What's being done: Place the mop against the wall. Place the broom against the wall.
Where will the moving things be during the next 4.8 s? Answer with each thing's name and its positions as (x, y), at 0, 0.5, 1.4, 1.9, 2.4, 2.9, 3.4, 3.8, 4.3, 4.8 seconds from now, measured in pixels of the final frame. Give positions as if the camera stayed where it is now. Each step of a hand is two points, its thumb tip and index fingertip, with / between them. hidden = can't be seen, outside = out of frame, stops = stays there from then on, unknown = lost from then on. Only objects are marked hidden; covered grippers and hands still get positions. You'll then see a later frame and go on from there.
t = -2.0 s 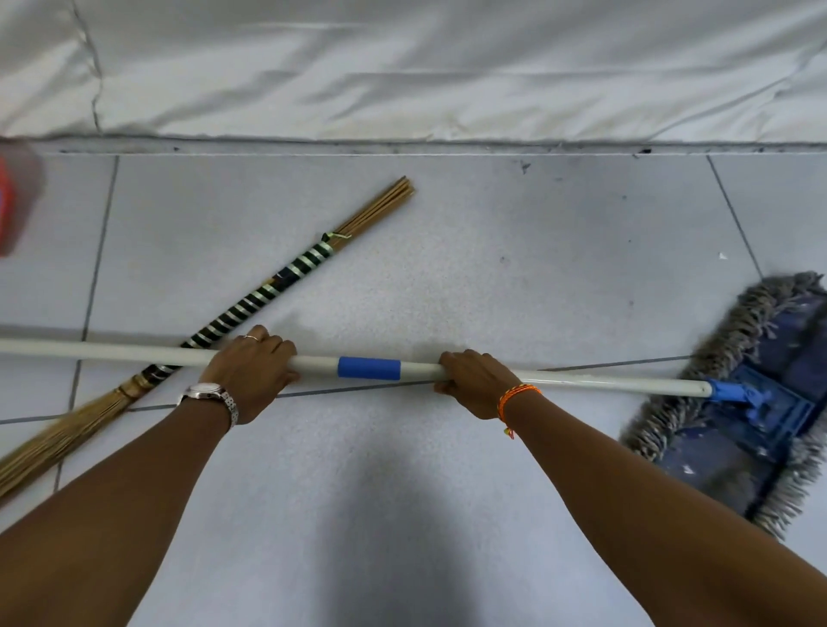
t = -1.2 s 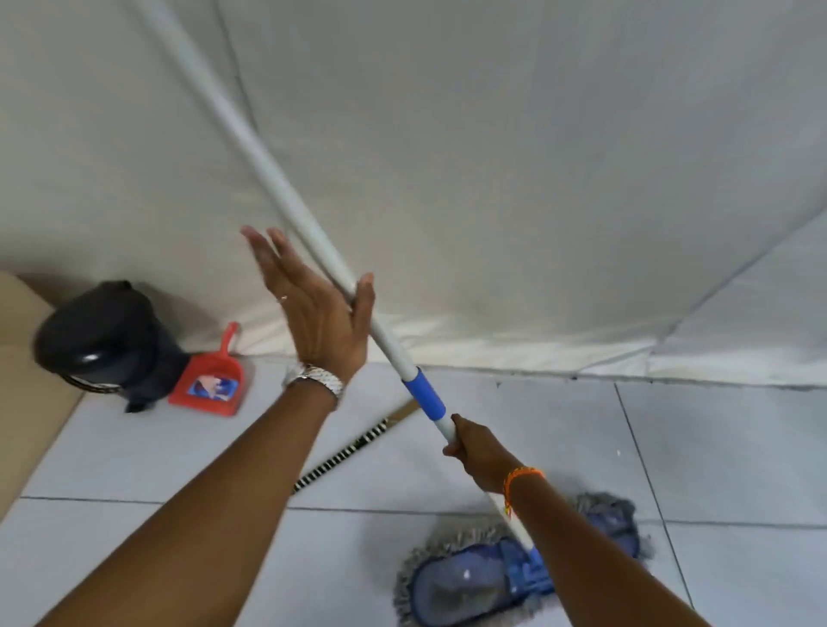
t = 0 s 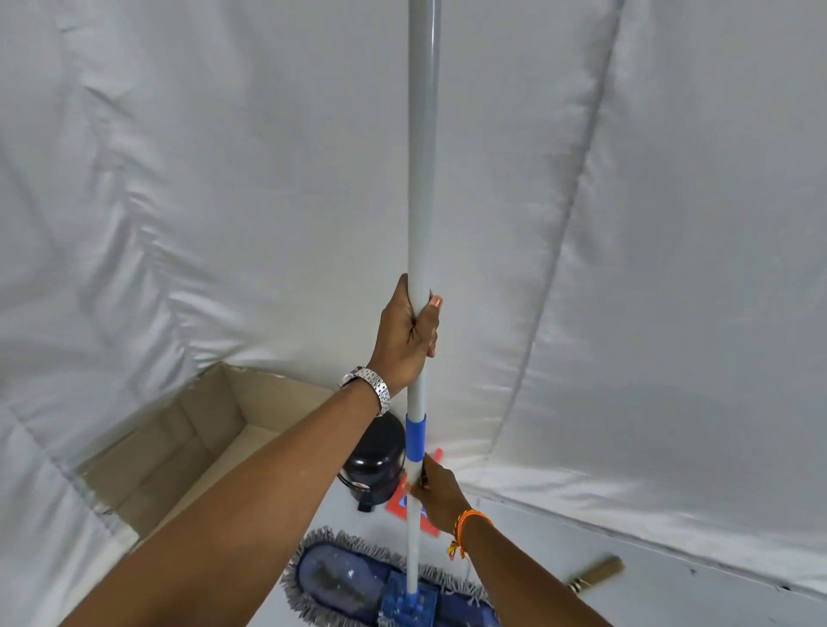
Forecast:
blue flat mop with white pole: (415, 437) (245, 367) (192, 340) (226, 343) (254, 329) (265, 329) (257, 332) stops
left hand: (431, 296)/(421, 306) (242, 246)/(245, 261) (184, 263)/(187, 272) (218, 287)/(223, 292) (258, 273)/(259, 277) (269, 275)/(271, 279) (258, 303)/(258, 289) (312, 405)/(318, 386) (397, 535)/(395, 509) (505, 525)/(490, 498)
right hand: (402, 485)/(403, 474) (255, 413)/(260, 406) (210, 372)/(219, 365) (242, 372)/(241, 370) (266, 355)/(263, 355) (270, 357)/(276, 351) (285, 367)/(297, 362) (338, 506)/(355, 502) outside (623, 605)/(627, 578)

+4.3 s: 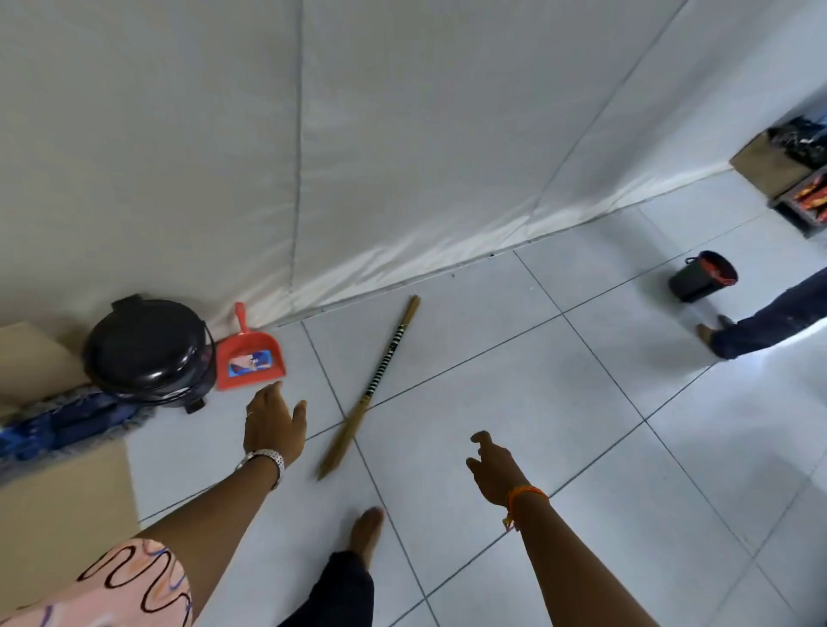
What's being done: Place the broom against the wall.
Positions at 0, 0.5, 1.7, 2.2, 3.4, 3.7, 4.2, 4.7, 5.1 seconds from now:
straw broom with striped handle: (372, 387) (372, 387) (381, 370) (376, 318) outside outside outside outside outside
left hand: (302, 408)/(279, 388) (377, 328)/(351, 316) (386, 388)/(378, 379) (377, 344)/(371, 334) outside outside outside outside outside
right hand: (471, 461)/(476, 442) (474, 323)/(468, 305) (403, 334)/(399, 333) (390, 264)/(397, 262) outside outside outside outside outside

